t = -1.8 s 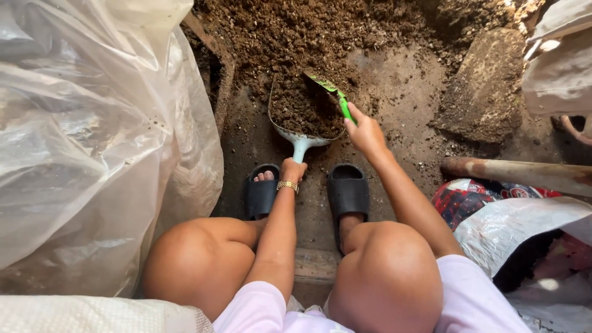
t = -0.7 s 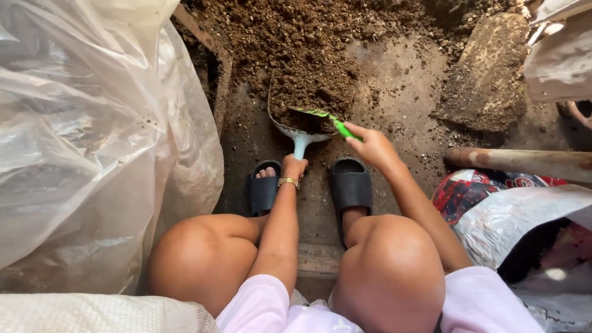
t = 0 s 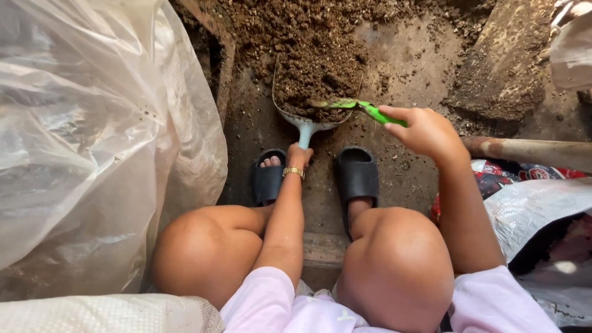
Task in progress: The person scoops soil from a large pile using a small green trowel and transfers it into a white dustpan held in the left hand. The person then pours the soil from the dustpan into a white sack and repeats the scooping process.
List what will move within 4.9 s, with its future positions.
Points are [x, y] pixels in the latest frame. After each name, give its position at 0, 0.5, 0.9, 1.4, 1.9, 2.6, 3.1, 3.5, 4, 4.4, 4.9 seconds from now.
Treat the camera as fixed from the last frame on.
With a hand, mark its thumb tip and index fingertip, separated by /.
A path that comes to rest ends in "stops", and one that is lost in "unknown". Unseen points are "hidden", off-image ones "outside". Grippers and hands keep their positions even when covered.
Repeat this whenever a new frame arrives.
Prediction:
small green trowel: [352, 105] [358, 99] [356, 91] [360, 90] [351, 96] [330, 62] [317, 66] [352, 74] [359, 79] [345, 72] [326, 78]
right hand: [390, 126]/[382, 109] [388, 128]/[383, 108] [388, 116]/[382, 100] [381, 125]/[379, 108] [369, 128]/[367, 109] [343, 94]/[342, 73] [332, 95]/[328, 76] [367, 110]/[369, 89] [365, 117]/[368, 97] [356, 110]/[358, 89] [343, 111]/[341, 92]

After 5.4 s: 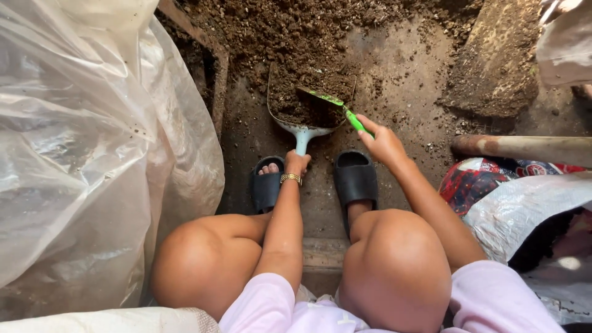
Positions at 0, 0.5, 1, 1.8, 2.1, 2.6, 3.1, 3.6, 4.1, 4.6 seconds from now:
small green trowel: [337, 104] [343, 91] [331, 113] [330, 97] [312, 111] [344, 108] [357, 96] [348, 89] [332, 94] [328, 92]
right hand: [358, 135]/[354, 115] [358, 121]/[356, 104] [353, 143]/[349, 125] [353, 125]/[349, 107] [338, 137]/[333, 118] [370, 137]/[365, 118] [374, 127]/[372, 110] [364, 120]/[361, 103] [352, 124]/[348, 106] [346, 122]/[344, 106]

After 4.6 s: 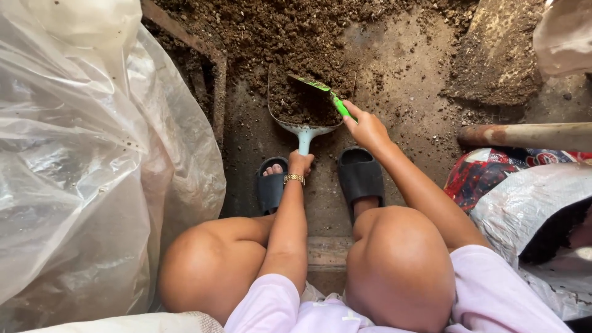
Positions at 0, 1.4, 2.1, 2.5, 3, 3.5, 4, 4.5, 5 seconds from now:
small green trowel: [326, 90] [359, 76] [336, 75] [326, 66] [321, 89] [318, 95] [325, 83] [302, 79] [351, 73]
right hand: [345, 120]/[343, 103] [370, 116]/[374, 93] [346, 113]/[351, 93] [339, 100]/[340, 79] [343, 122]/[340, 102] [339, 131]/[336, 109] [339, 121]/[340, 99] [326, 109]/[321, 88] [364, 110]/[367, 88]

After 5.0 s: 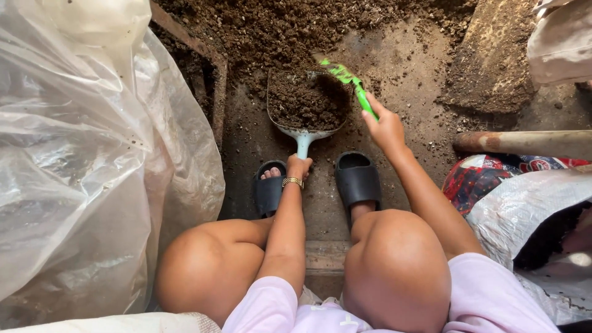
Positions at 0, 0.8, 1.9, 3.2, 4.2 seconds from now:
small green trowel: [349, 78] [395, 112] [371, 83] [355, 63] [308, 111]
white dustpan: [307, 108] [308, 108] [304, 104] [294, 105] [297, 105]
left hand: [309, 162]/[306, 159] [309, 162]/[307, 160] [300, 159]/[296, 157] [298, 158]/[293, 152] [302, 156]/[296, 151]
right hand: [362, 114]/[365, 92] [411, 141]/[413, 130] [389, 104]/[391, 95] [380, 87]/[381, 71] [335, 138]/[332, 119]

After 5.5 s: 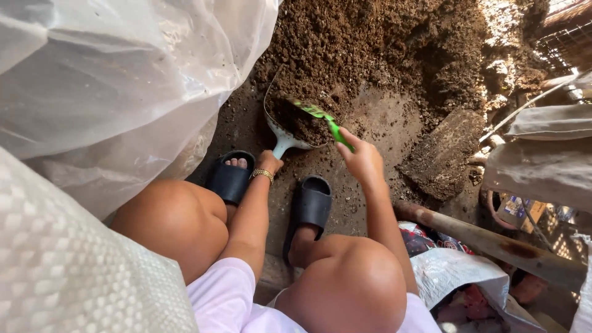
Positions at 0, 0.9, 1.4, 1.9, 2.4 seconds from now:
small green trowel: [321, 115] [361, 129] [364, 166] [371, 175] [364, 168]
left hand: [279, 161]/[274, 154] [281, 163]/[275, 155] [271, 156]/[265, 147] stops
right hand: [336, 148]/[338, 132] [378, 159]/[381, 146] [372, 193]/[363, 191] [376, 208]/[376, 203] [371, 199]/[372, 193]

